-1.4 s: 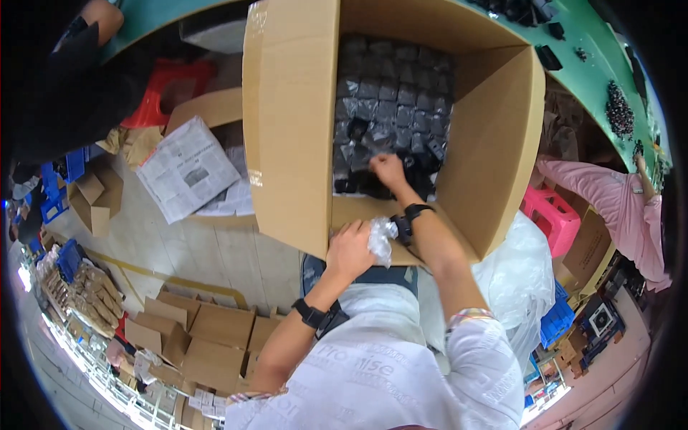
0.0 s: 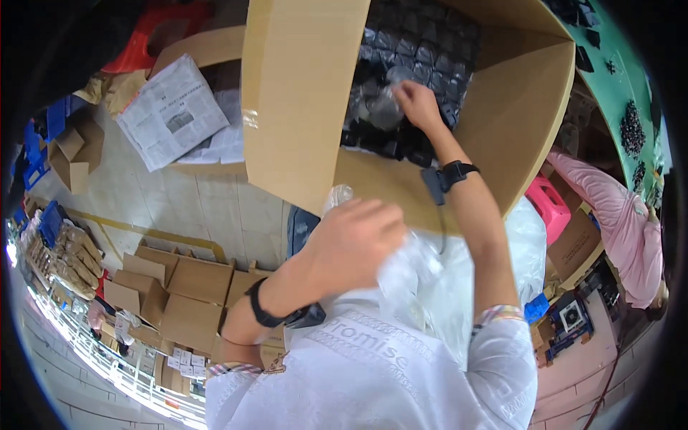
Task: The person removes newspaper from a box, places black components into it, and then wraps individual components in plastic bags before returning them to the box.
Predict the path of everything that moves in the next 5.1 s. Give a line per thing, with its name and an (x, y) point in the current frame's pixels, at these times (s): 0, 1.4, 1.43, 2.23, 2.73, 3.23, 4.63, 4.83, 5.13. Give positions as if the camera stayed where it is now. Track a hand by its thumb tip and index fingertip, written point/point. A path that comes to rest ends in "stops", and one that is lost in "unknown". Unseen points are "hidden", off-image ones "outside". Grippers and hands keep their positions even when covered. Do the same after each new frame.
crumpled wad of clear plastic bags: (406, 269) (393, 173) (390, 173) (375, 206) (380, 206) (380, 205) (380, 202) (347, 201) (380, 191)
left hand: (388, 251)/(386, 243) (391, 184)/(393, 155) (389, 184)/(391, 158) (367, 209)/(367, 196) (372, 206)/(367, 195) (371, 203)/(365, 191) (371, 202)/(366, 191) (364, 205)/(357, 193) (376, 198)/(370, 177)
right hand: (394, 85)/(392, 84) (383, 152)/(376, 154) (381, 146)/(374, 148) (349, 91)/(345, 94) (354, 122)/(352, 129) (358, 100)/(361, 103) (370, 89)/(368, 91) (350, 100)/(349, 91) (366, 82)/(365, 87)

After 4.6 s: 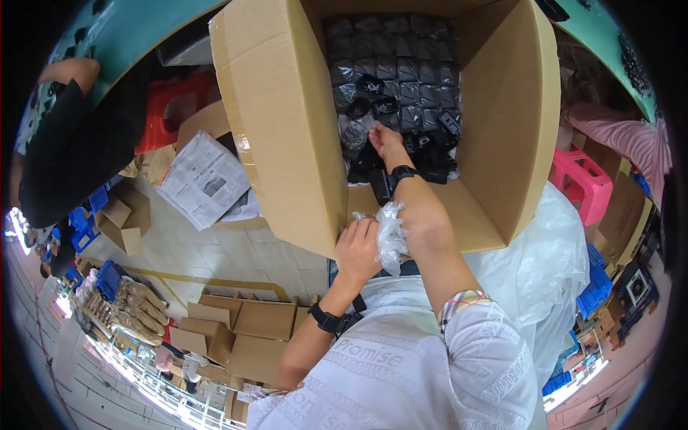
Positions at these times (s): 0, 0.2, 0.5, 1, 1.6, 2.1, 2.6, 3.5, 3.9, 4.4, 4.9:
crumpled wad of clear plastic bags: (390, 236) (363, 240) (390, 225) (394, 220) (393, 219) (392, 216) (403, 196) (413, 162) (408, 169) (394, 145) (398, 151)
left hand: (382, 238)/(375, 230) (379, 240)/(370, 232) (389, 232)/(378, 215) (389, 231)/(379, 214) (383, 227)/(377, 211) (387, 225)/(380, 211) (399, 208)/(393, 192) (418, 178)/(409, 158) (415, 185)/(405, 164) (400, 167)/(386, 150) (393, 169)/(386, 161)
right hand: (372, 122)/(370, 124) (357, 137)/(354, 129) (372, 111)/(373, 116) (369, 115)/(364, 120) (372, 116)/(368, 123) (380, 114)/(378, 123) (412, 128)/(412, 138) (402, 140)/(391, 145) (402, 155)/(396, 155) (409, 158)/(405, 158) (397, 167)/(395, 158)

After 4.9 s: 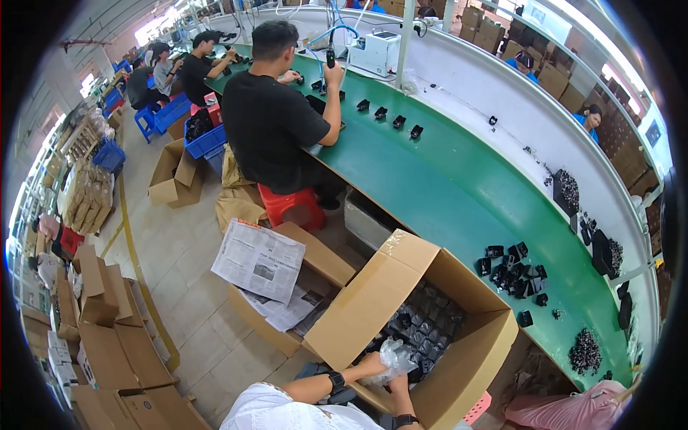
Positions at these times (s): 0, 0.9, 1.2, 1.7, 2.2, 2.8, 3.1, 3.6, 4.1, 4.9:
crumpled wad of clear plastic bags: (396, 359) (400, 372) (400, 362) (393, 370) (399, 359) (409, 360) (430, 387) outside hidden hidden
left hand: (388, 365)/(384, 360) (391, 382)/(388, 376) (389, 375)/(386, 370) (390, 379)/(395, 367) (398, 371)/(396, 368) (397, 360)/(403, 360) (436, 381)/(449, 375) (447, 429)/(463, 419) (391, 362)/(393, 356) (391, 357)/(390, 353)
right hand: (388, 367)/(389, 363) (396, 380)/(404, 380) (399, 374)/(402, 372) (394, 366)/(387, 365) (401, 359)/(403, 352) (393, 370)/(419, 357) (412, 399)/(441, 385) outside outside (394, 357)/(394, 366)

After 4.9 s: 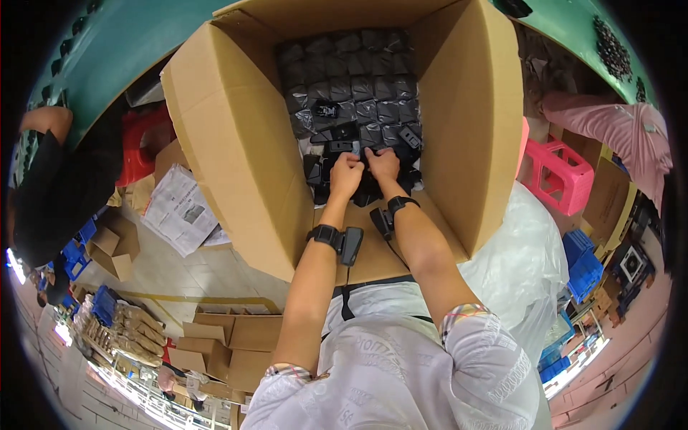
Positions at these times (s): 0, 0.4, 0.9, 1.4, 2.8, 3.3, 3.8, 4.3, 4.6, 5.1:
crumpled wad of clear plastic bags: hidden (375, 139) (378, 142) (373, 167) (354, 206) (359, 212) (362, 214) (365, 220) stops
small clear plastic bags: hidden hidden hidden hidden (405, 126) (407, 115) (392, 131) (406, 116) (402, 114) (393, 105)
left hand: (359, 165)/(354, 158) (367, 156)/(360, 144) (362, 155)/(359, 155) (359, 179)/(365, 183) (343, 187)/(340, 172) (349, 194)/(344, 164) (356, 192)/(351, 193) (370, 189)/(358, 197) stops
right hand: (368, 150)/(379, 157) (382, 146)/(379, 152) (381, 154)/(381, 160) (356, 197)/(355, 200) (400, 131)/(404, 123) (409, 126)/(405, 127) (387, 131)/(385, 132) (397, 126)/(397, 126) (409, 118)/(405, 117) (376, 125)/(383, 120)

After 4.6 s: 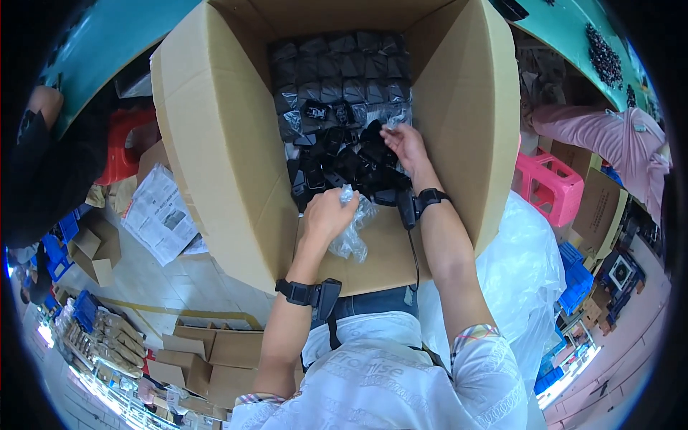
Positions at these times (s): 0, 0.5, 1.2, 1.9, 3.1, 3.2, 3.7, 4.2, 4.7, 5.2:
crumpled wad of clear plastic bags: (351, 226) (352, 226) (362, 225) (361, 228) (367, 212) (362, 210) (363, 203) (363, 201) (368, 206) (356, 223)
small clear plastic bags: (393, 118) (384, 110) (386, 96) (361, 116) (367, 101) (362, 103) (353, 106) (373, 101) hidden hidden
left hand: (357, 197)/(346, 203) (356, 197)/(343, 202) (367, 197)/(353, 202) (366, 202)/(355, 202) (360, 196)/(352, 190) (357, 193)/(349, 187) (355, 184)/(348, 179) (360, 186)/(350, 179) (383, 202)/(371, 171) (351, 227)/(349, 212)
right hand: (401, 123)/(397, 122) (366, 130)/(373, 126) (381, 115)/(380, 117) (350, 128)/(355, 127) (344, 123)/(348, 122) (338, 123)/(345, 121) (334, 128)/(340, 127) (374, 124)/(376, 129) (376, 193)/(376, 196) (313, 136)/(317, 130)

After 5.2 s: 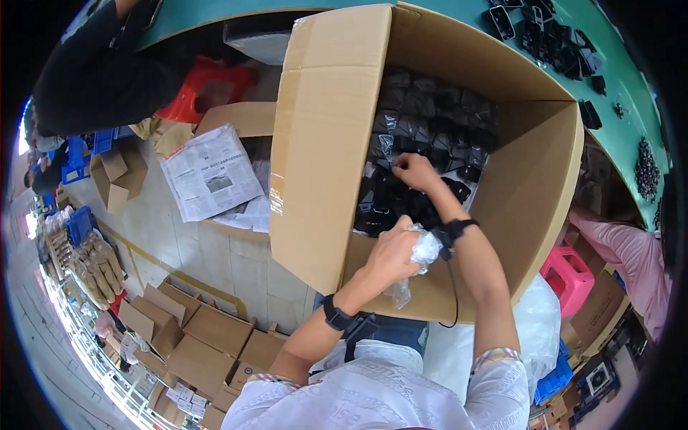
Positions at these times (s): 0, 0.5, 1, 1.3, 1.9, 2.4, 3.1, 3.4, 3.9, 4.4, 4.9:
crumpled wad of clear plastic bags: (419, 256) (402, 270) (394, 298) (390, 295) (399, 290) (391, 296) stops
small bunch of clear plastic bags: (382, 147) (385, 153) (424, 138) (429, 116) (413, 109) (405, 118) (465, 128) (481, 151) (427, 132) (451, 123) (421, 116)
left hand: (414, 259)/(417, 245) (395, 268)/(399, 258) (386, 294)/(389, 285) (384, 293)/(387, 283) (391, 292)/(394, 280) (382, 298)/(390, 278) stops
right hand: (397, 166)/(400, 162) (396, 162)/(396, 162) (437, 150)/(436, 150) (430, 134)/(424, 127) (420, 124)/(426, 116) (391, 136)/(399, 126) (470, 142)/(474, 140) (472, 159)/(464, 156) (405, 146)/(410, 140) (454, 141)/(448, 144) (427, 142)/(422, 136)

